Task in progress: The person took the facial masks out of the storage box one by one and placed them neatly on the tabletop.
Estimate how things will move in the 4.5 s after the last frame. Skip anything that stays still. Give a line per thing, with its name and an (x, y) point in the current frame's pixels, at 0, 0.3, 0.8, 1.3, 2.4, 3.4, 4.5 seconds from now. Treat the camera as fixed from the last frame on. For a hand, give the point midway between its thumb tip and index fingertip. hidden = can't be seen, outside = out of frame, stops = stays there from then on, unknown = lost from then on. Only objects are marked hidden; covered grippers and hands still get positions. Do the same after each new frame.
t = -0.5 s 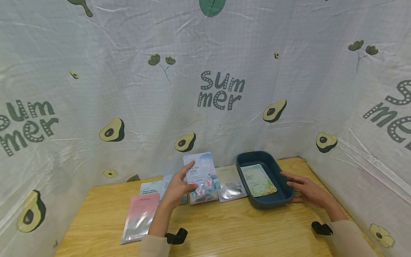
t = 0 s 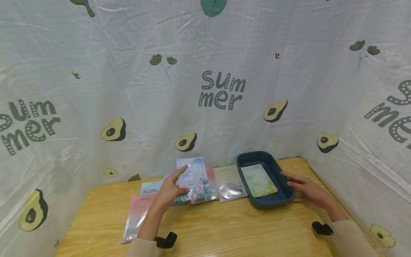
blue floral facial mask packet: (194, 179) (189, 184) (183, 191) (175, 200) (173, 213) stops
left hand: (186, 178) (182, 182) (175, 190) (168, 199) (166, 216) (179, 204) (244, 175)

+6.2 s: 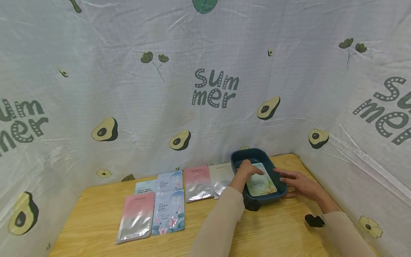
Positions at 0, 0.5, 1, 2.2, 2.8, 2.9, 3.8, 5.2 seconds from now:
green floral facial mask packet: (259, 179) (259, 178) (261, 176) (244, 169) (226, 170) (224, 171) (206, 200) (199, 205)
left hand: (254, 168) (253, 166) (257, 166) (236, 163) (218, 163) (216, 165) (200, 193) (189, 203)

